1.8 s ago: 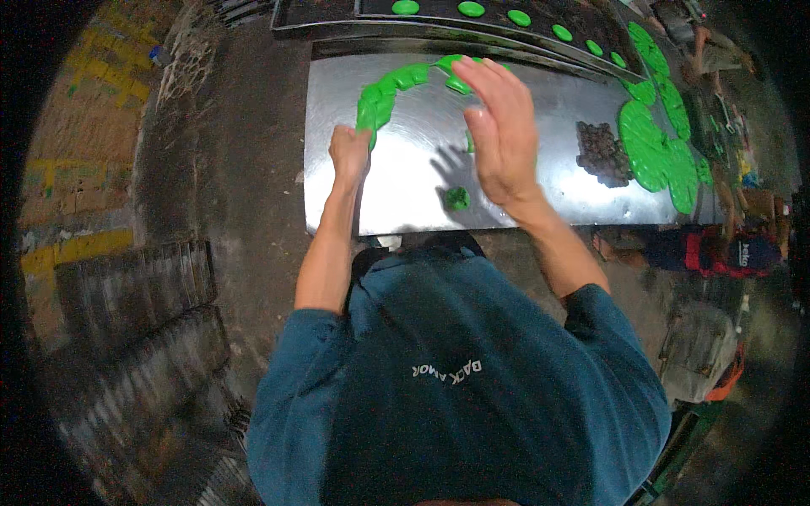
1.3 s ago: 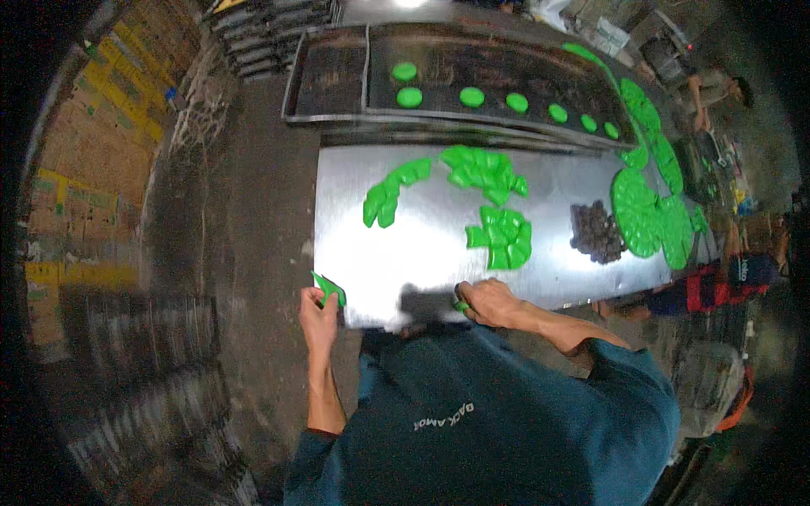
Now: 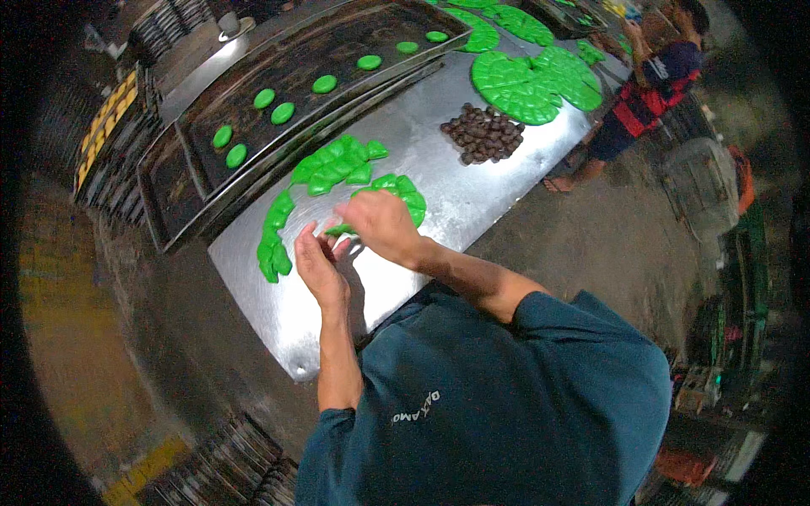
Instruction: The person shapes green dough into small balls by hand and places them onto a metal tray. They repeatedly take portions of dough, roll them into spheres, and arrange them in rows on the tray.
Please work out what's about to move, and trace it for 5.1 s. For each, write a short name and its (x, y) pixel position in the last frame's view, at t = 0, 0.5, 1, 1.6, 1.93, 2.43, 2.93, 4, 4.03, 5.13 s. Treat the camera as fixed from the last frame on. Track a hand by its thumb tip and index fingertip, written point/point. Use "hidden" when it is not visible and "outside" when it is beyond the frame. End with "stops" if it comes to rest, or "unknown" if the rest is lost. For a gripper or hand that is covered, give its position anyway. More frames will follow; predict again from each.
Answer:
green dough bun: (338, 230) (320, 251) (345, 210) (308, 251) (297, 244) (302, 253) (373, 286) (304, 52) (305, 52) (308, 67)
green dough bun: (267, 271) (267, 271) (267, 271) (267, 271) (267, 271) (267, 271) (267, 271) (295, 377) (296, 379) (336, 217)
left hand: (313, 232)/(326, 227) (319, 251)/(319, 246) (331, 209)/(337, 197) (320, 269)/(303, 245) (270, 234)/(298, 229) (264, 245)/(293, 230) (322, 321)/(320, 314) (284, 368)/(282, 369) (288, 370)/(286, 369) (327, 231)/(338, 223)
right hand: (342, 227)/(344, 219) (476, 145)/(465, 128) (352, 203)/(342, 186) (333, 268)/(318, 258) (303, 246)/(287, 226) (307, 256)/(296, 243) (386, 290)/(385, 286) (312, 68)/(314, 60) (315, 67)/(318, 60) (349, 254)/(350, 236)

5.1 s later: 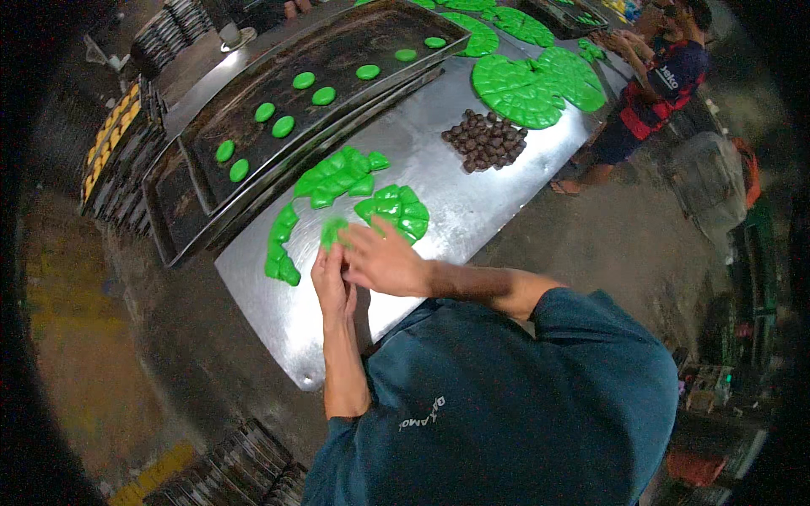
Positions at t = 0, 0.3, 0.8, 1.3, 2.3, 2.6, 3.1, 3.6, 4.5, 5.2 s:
green dough bun: (334, 233) (340, 250) (331, 220) (296, 271) (279, 263) (271, 289) (313, 319) (363, 313) (345, 30) (342, 59)
green dough bun: (290, 275) (290, 275) (290, 275) (290, 275) (290, 275) (290, 275) (290, 275) (290, 275) (308, 372) (273, 246)
left hand: (328, 246)/(338, 238) (333, 256)/(331, 249) (326, 229)/(335, 221) (315, 269)/(301, 251) (253, 257)/(262, 227) (240, 278)/(277, 251) (299, 306)/(330, 290) (303, 373)/(302, 369) (307, 364)/(302, 363) (267, 246)/(277, 249)
right hand: (348, 268)/(350, 251) (444, 144)/(446, 143) (351, 211)/(341, 198) (325, 274)/(311, 269) (301, 257)/(284, 244) (298, 287)/(287, 283) (344, 321)/(323, 321) (332, 292)/(309, 272) (348, 39)/(351, 28) (276, 243)/(283, 239)

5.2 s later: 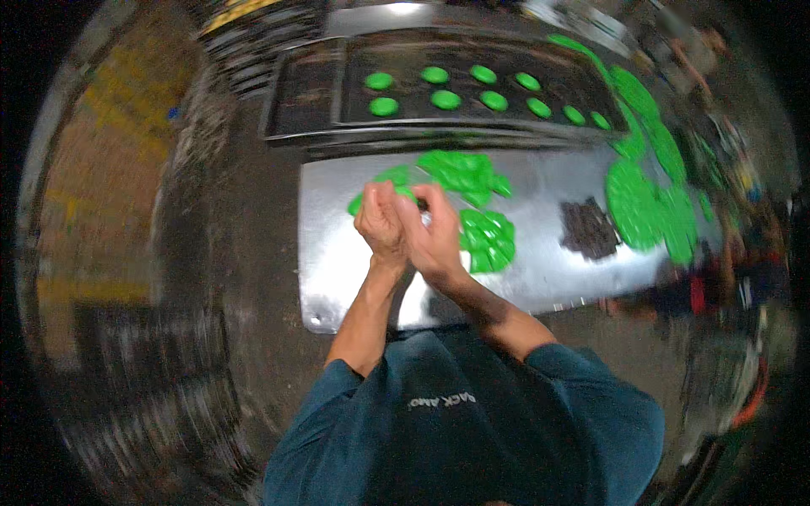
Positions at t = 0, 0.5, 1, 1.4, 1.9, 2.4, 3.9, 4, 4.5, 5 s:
green dough bun: (405, 196) (426, 237) (415, 235) (440, 212) (416, 238) (408, 220) (432, 297) (452, 290) (569, 93) (564, 92)
green dough bun: (358, 210) (358, 210) (358, 210) (358, 210) (358, 210) (358, 210) (358, 210) (364, 202) (360, 220) (327, 287)
brown filling ball: hidden hidden (560, 194) (440, 209) hidden hidden hidden hidden hidden hidden
left hand: (390, 190)/(394, 198) (426, 230)/(430, 227) (412, 230)/(414, 227) (429, 209)/(440, 203) (407, 248)/(410, 223) (381, 194)/(420, 210) (346, 213)/(337, 220) (360, 207)/(348, 210) (349, 215)/(348, 217) (332, 281)/(331, 282)
right hand: (405, 194)/(407, 195) (441, 267)/(437, 249) (557, 200)/(559, 187) (454, 200)/(452, 183) (435, 254)/(421, 235) (423, 251)/(419, 231) (432, 299)/(428, 282) (457, 295)/(449, 281) (564, 92)/(569, 84) (359, 246)/(354, 215)

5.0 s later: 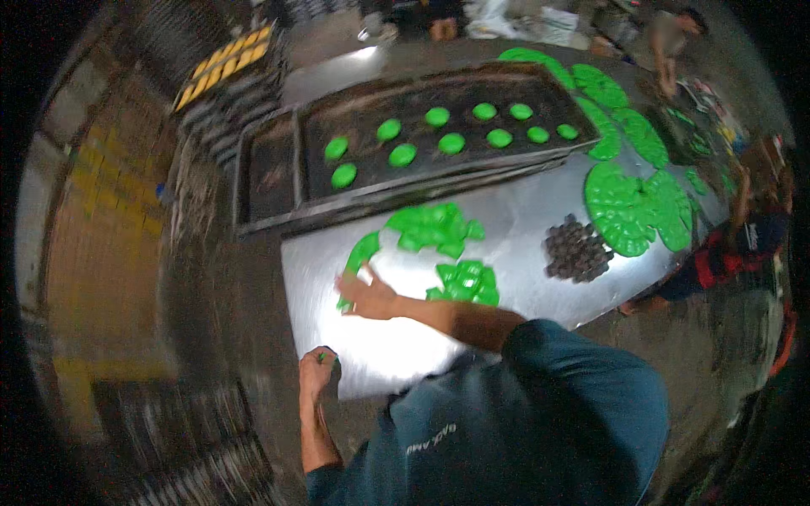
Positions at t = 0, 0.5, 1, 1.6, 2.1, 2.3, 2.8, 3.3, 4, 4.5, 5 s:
green dough bun: (321, 359) (300, 320) (433, 272) (411, 278) (371, 306) (367, 310) (367, 303) (345, 308) (387, 368) (430, 345) (561, 88)
green dough bun: hidden hidden (346, 289) (346, 289) (346, 289) (346, 289) (346, 289) (346, 289) (346, 289) (350, 260) (344, 296)
left hand: (326, 350)/(326, 351) (295, 299)/(303, 297) (419, 275)/(430, 271) (404, 276)/(410, 274) (377, 295)/(377, 279) (380, 309)/(376, 286) (350, 271)/(383, 273) (336, 294)/(370, 286) (297, 387)/(301, 380) (346, 270)/(336, 266) (341, 283)/(341, 286)
right hand: (345, 315)/(336, 286) (314, 306)/(317, 297) (435, 305)/(441, 293) (530, 237)/(530, 232) (388, 281)/(386, 275) (386, 314)/(380, 307) (385, 311)/(379, 297) (365, 323)/(354, 313) (364, 330)/(350, 302) (439, 347)/(432, 330) (557, 101)/(562, 99)

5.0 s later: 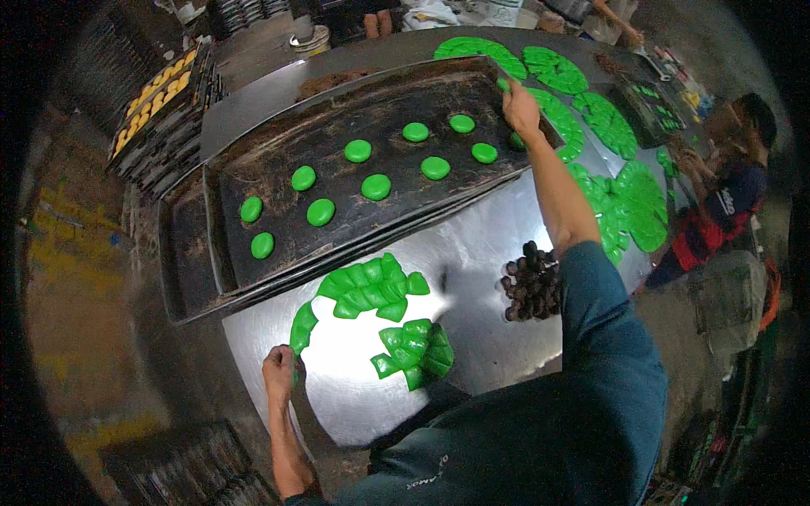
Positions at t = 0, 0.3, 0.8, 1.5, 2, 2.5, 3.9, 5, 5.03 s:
green dough bun: (504, 86) (492, 113) stops
green dough bun: (295, 367) (295, 373) (299, 353) (263, 444) (331, 384) (347, 359) (286, 425) (356, 445) (356, 445)
left hand: (289, 352)/(291, 353) (290, 367)/(291, 369) (297, 369)/(296, 367) (252, 433)/(248, 415) (303, 380)/(325, 370) (345, 358)/(345, 350) (258, 394)/(301, 389) (278, 465)/(280, 456) (277, 465)/(278, 456)
right hand: (501, 101)/(507, 96) (461, 109)/(465, 112) (311, 350)/(296, 331) (267, 429)/(262, 414) (345, 391)/(347, 377) (495, 272)/(498, 265) (320, 424)/(305, 429) (335, 415)/(317, 401) (316, 411)/(293, 393)

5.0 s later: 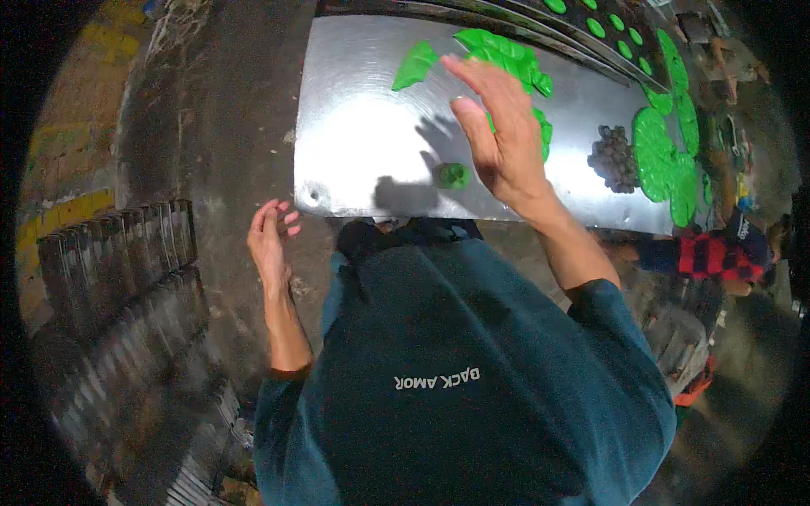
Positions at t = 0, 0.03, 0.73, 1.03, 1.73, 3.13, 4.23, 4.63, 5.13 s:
green dough bun: (453, 176) (453, 176) outside outside outside stops
green dough bun: (415, 65) (415, 65) (405, 75) (372, 117) (225, 82) (489, 85) (497, 66) (505, 60) (450, 81)
left hand: (277, 206)/(282, 197) (275, 205)/(280, 197) (399, 63)/(388, 65) (365, 110)/(364, 100) (206, 83)/(214, 73) (489, 84)/(489, 81) (475, 30)/(494, 53) (471, 21)/(514, 42) (423, 45)/(462, 65)
right hand: (450, 129)/(442, 101) (443, 107)/(439, 69) outside outside (446, 78)/(447, 61) (586, 105)/(591, 97) (514, 60)/(522, 32) (521, 67)/(524, 48) (468, 75)/(466, 60)

